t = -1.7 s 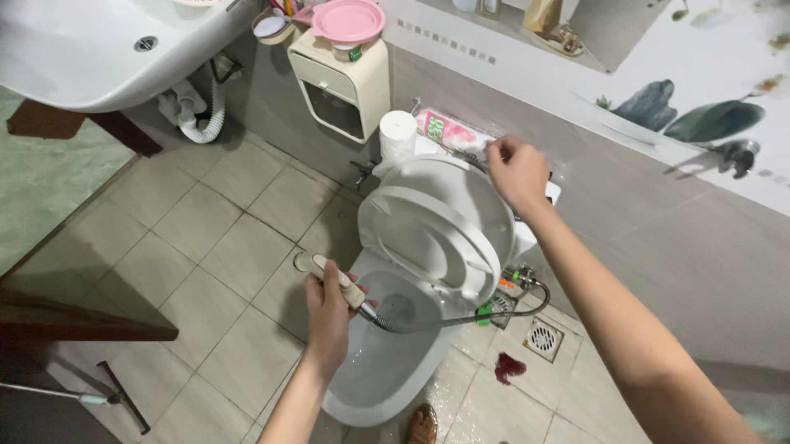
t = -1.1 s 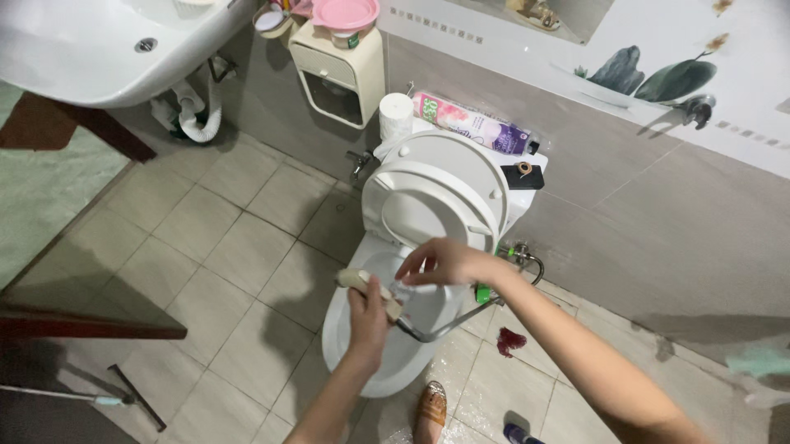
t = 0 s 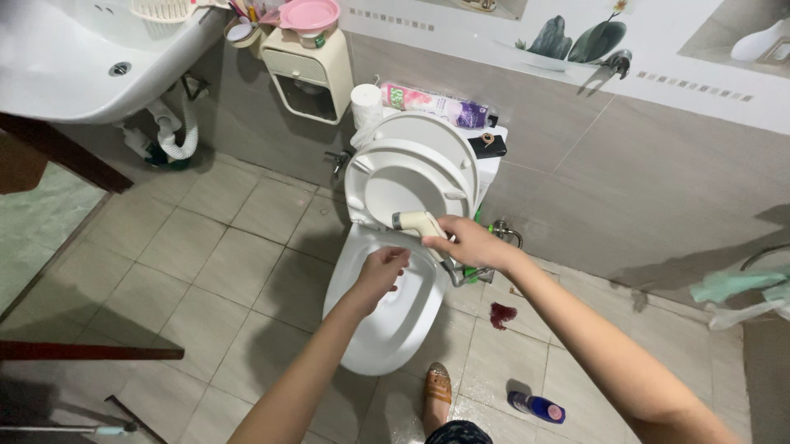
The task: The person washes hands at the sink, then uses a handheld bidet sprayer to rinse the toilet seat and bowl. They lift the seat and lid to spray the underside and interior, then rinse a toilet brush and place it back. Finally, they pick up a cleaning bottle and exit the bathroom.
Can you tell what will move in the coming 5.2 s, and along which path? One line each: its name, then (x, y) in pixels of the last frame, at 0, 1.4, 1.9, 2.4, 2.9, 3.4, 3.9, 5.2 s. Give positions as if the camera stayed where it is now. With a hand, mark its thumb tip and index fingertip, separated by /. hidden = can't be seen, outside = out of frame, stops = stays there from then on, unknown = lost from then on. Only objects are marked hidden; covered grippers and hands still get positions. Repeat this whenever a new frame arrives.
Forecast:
cream handheld bidet sprayer: (428, 231) (490, 192) (648, 37) (670, 12) (641, 31) (643, 37) (643, 37) hidden
left hand: (407, 253)/(407, 254) (451, 214)/(456, 207) (531, 128)/(534, 122) (527, 131)/(530, 128) (514, 142)/(515, 142) (520, 163)/(509, 166) (513, 213)/(519, 214) (486, 350)/(495, 343)
right hand: (424, 242)/(428, 234) (486, 199)/(482, 185) (637, 48)/(641, 30) (658, 24)/(664, 11) (633, 40)/(640, 28) (572, 143)/(572, 149) (547, 224)/(559, 230) (541, 388)/(541, 386)

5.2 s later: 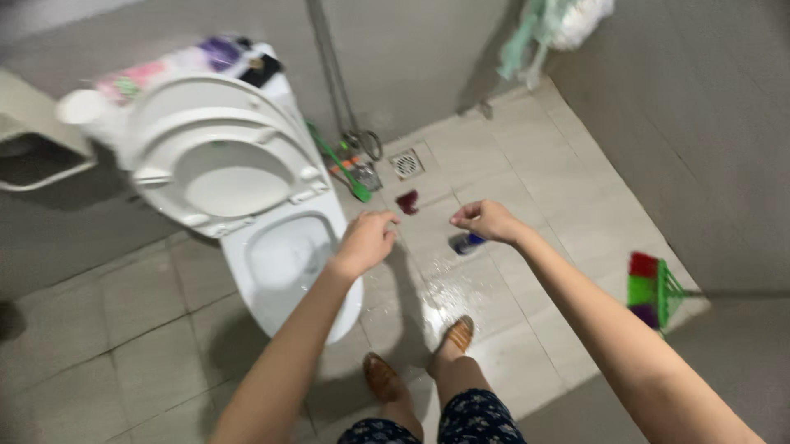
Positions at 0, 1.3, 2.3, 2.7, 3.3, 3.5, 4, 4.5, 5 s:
blue cleaner bottle with red cap: (467, 242) (476, 239) (701, 148) outside outside outside outside outside outside
left hand: (393, 232)/(396, 221) (468, 256)/(465, 230) (695, 162)/(698, 127) outside outside outside outside outside outside
right hand: (453, 222)/(454, 221) (483, 244)/(483, 228) (700, 164)/(729, 136) outside outside outside outside outside outside

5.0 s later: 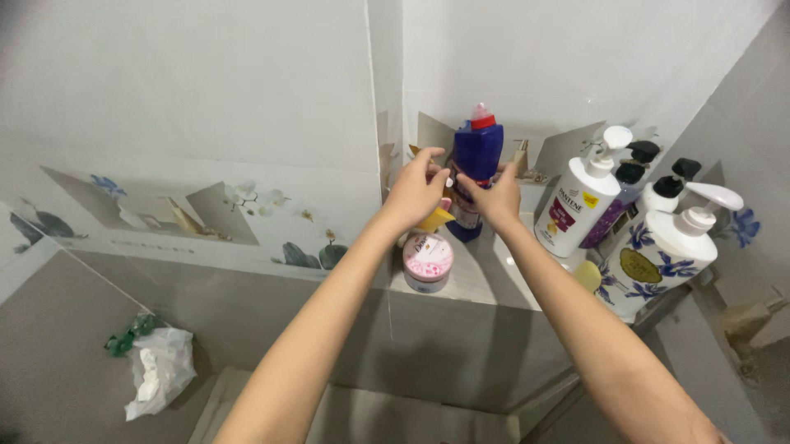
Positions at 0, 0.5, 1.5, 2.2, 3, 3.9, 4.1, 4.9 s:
left hand: (448, 171)/(445, 150) (392, 242)/(383, 244) outside outside outside outside outside outside
right hand: (460, 180)/(499, 169) (414, 221)/(434, 225) outside outside outside outside outside unknown

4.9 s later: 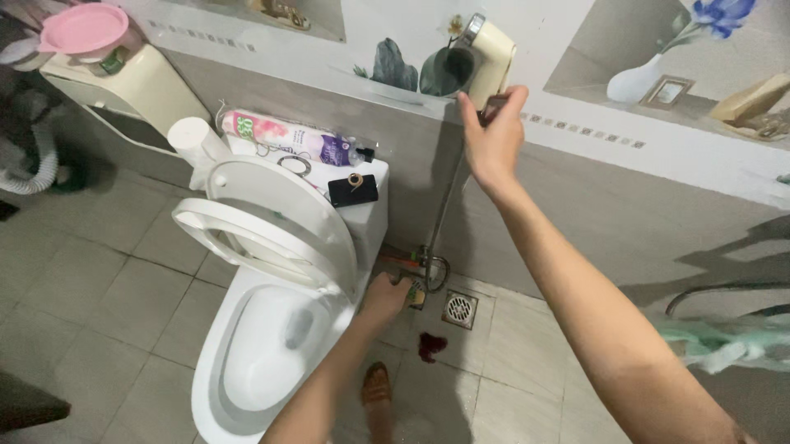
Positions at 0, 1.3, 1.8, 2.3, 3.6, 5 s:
cream handheld bidet sprayer: (490, 68) (509, 264) (526, 280) (515, 285) (502, 285) (486, 281)
green toilet brush: (407, 291) (459, 267) (452, 253) (433, 239) (419, 242) (409, 241)
left hand: (408, 280)/(396, 284) (475, 251)/(470, 241) (455, 217)/(447, 212) (429, 202)/(423, 205) (408, 202)/(400, 200) (397, 202)/(389, 205)
right hand: (463, 95)/(501, 90) (505, 275)/(512, 275) (520, 288)/(527, 289) (512, 296)/(518, 296) (501, 295)/(504, 291) (487, 292)/(488, 288)

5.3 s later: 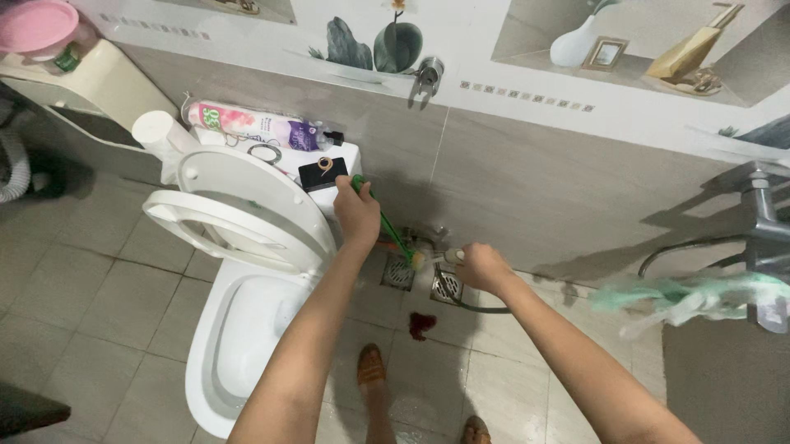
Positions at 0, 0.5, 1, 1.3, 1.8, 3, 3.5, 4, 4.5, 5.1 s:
cream handheld bidet sprayer: (459, 257) (458, 254) (464, 217) (463, 130) (433, 19) (432, 45) stops
green toilet brush: (388, 224) (386, 224) (389, 227) (385, 206) (373, 217) (388, 216) (384, 240) (386, 253) (375, 234) (376, 226)
left hand: (365, 183)/(358, 188) (364, 182)/(354, 184) (379, 187)/(367, 185) (390, 188)/(380, 188) (371, 174)/(359, 169) (397, 195)/(387, 187) (390, 219)/(381, 219) (389, 233)/(376, 250) (383, 227)/(377, 239) (387, 249)/(384, 251)
right hand: (464, 268)/(464, 263) (461, 265)/(464, 262) (458, 226)/(453, 216) (435, 136)/(437, 137) (402, 18)/(405, 28) (436, 136)/(461, 146) (443, 237)/(456, 246) (430, 264)/(437, 269) (417, 268)/(422, 276) (413, 256)/(414, 260)

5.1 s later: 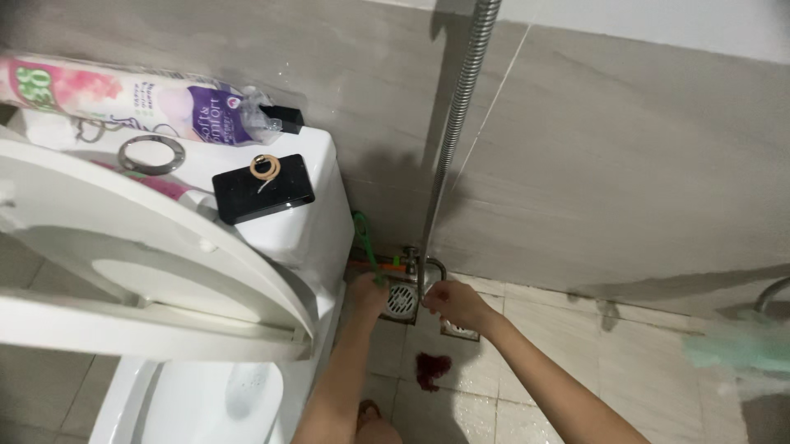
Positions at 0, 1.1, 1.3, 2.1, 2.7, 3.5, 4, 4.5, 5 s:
green toilet brush: (368, 247) (369, 268) (369, 268) (369, 268) hidden hidden hidden hidden hidden
left hand: (384, 279)/(380, 280) outside outside unknown
right hand: (427, 300)/(429, 304) outside outside outside outside unknown

